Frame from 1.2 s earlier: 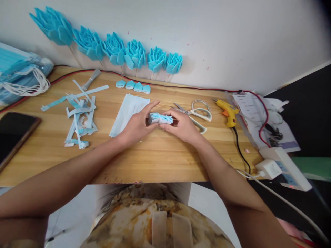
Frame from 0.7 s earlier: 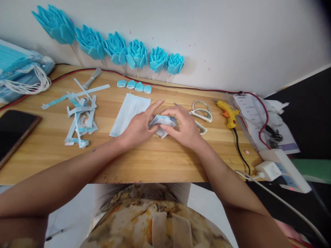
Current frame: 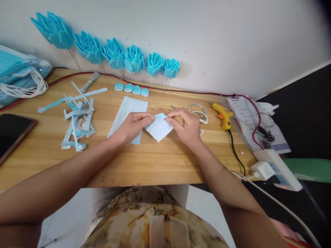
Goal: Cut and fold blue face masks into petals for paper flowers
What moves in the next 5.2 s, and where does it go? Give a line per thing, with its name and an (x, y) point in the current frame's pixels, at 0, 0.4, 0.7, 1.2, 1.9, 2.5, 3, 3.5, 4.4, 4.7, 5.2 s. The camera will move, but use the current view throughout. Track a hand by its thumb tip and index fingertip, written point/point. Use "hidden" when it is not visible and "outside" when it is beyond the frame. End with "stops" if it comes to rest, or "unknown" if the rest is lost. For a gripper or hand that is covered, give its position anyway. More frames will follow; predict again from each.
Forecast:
stack of small cut mask pieces: (159, 127) (159, 127) (158, 127) (161, 128) (159, 131) (182, 140) (161, 130) (160, 122) (160, 122) (159, 124) (155, 129)
left hand: (158, 117)/(155, 125) (157, 118)/(152, 127) (159, 118)/(154, 127) (160, 120)/(160, 125) (158, 118)/(153, 128) (155, 115)/(154, 123) (160, 119)/(153, 130) (159, 120)/(160, 120) (155, 121)/(154, 121) (158, 121)/(155, 120) (157, 123)/(159, 114)
right hand: (167, 118)/(166, 119) (166, 119)/(167, 119) (166, 119)/(166, 119) (165, 118)/(163, 115) (166, 124)/(165, 124) (186, 121)/(182, 121) (166, 119)/(166, 118) (164, 121)/(167, 102) (165, 123)/(160, 105) (162, 124)/(159, 107) (158, 127)/(161, 128)

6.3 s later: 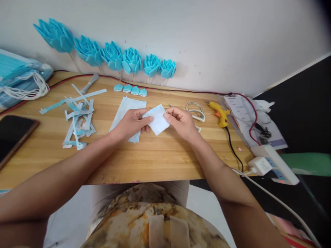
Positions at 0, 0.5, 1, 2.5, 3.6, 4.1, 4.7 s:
stack of small cut mask pieces: (157, 120) (157, 117) (159, 118) (163, 128) (163, 131) (163, 129) (169, 125)
left hand: (159, 120)/(154, 121) (161, 123)/(158, 116) (148, 121)/(153, 124) (160, 128)/(147, 136) (160, 130)/(146, 135) (161, 129)/(147, 135) (156, 118)/(152, 129)
right hand: (164, 115)/(163, 118) (164, 114)/(162, 111) (169, 108)/(161, 110) (161, 116)/(162, 122) (158, 121)/(164, 127) (161, 118)/(161, 123) (168, 115)/(163, 116)

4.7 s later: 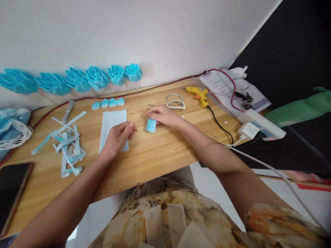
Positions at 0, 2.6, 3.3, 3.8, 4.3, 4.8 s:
stack of small cut mask pieces: (151, 125) (144, 133) stops
trimmed pale blue face mask: (113, 126) (113, 126) (106, 135) (108, 130) (125, 123) (133, 124)
trimmed pale blue face mask: hidden hidden hidden (94, 156) (97, 140) (97, 151)
right hand: (148, 115)/(145, 118) (126, 111)/(126, 111) (115, 114)/(116, 114) (121, 108)/(124, 108) (135, 95)/(141, 93) (136, 100)/(136, 87)

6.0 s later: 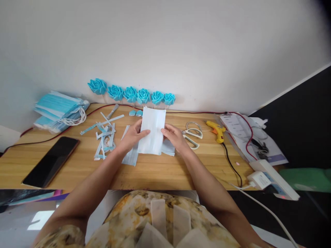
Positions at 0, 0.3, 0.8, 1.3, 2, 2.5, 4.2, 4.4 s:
trimmed pale blue face mask: (152, 131) (160, 132) (158, 122) (154, 124) (148, 127) (137, 120) hidden (135, 106)
white-handled scissors: (188, 136) (188, 136) (188, 136) (188, 136) (188, 136) (188, 136) (171, 129) (171, 131)
left hand: (152, 131)/(151, 120) (157, 139)/(158, 124) (147, 123)/(145, 123) (138, 117)/(139, 119) (155, 130)/(153, 133) (144, 123)/(141, 124) unknown
right hand: (161, 129)/(159, 131) (164, 125)/(163, 127) (170, 121)/(169, 123) (169, 123)/(167, 124) (165, 126)/(167, 132) (162, 131)/(159, 130) (170, 132)/(163, 126) (170, 133)/(162, 126)

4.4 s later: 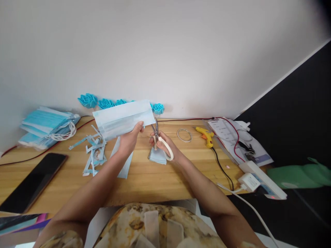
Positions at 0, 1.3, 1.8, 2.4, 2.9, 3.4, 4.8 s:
trimmed pale blue face mask: (124, 118) (130, 123) (129, 123) (129, 123) (129, 123) (133, 124) (134, 123)
left hand: (142, 122)/(140, 132) (147, 127)/(144, 136) (147, 127)/(144, 136) (147, 127)/(143, 136) (147, 127)/(144, 136) (151, 130)/(146, 138) (147, 128)/(144, 136)

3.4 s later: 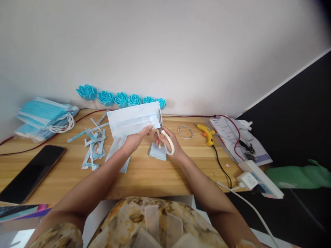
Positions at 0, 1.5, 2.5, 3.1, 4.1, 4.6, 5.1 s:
left hand: (152, 125)/(147, 133) (148, 123)/(145, 132) (149, 124)/(145, 133) (151, 126)/(148, 134) (150, 124)/(148, 132) (140, 116)/(141, 116) (146, 120)/(147, 121)

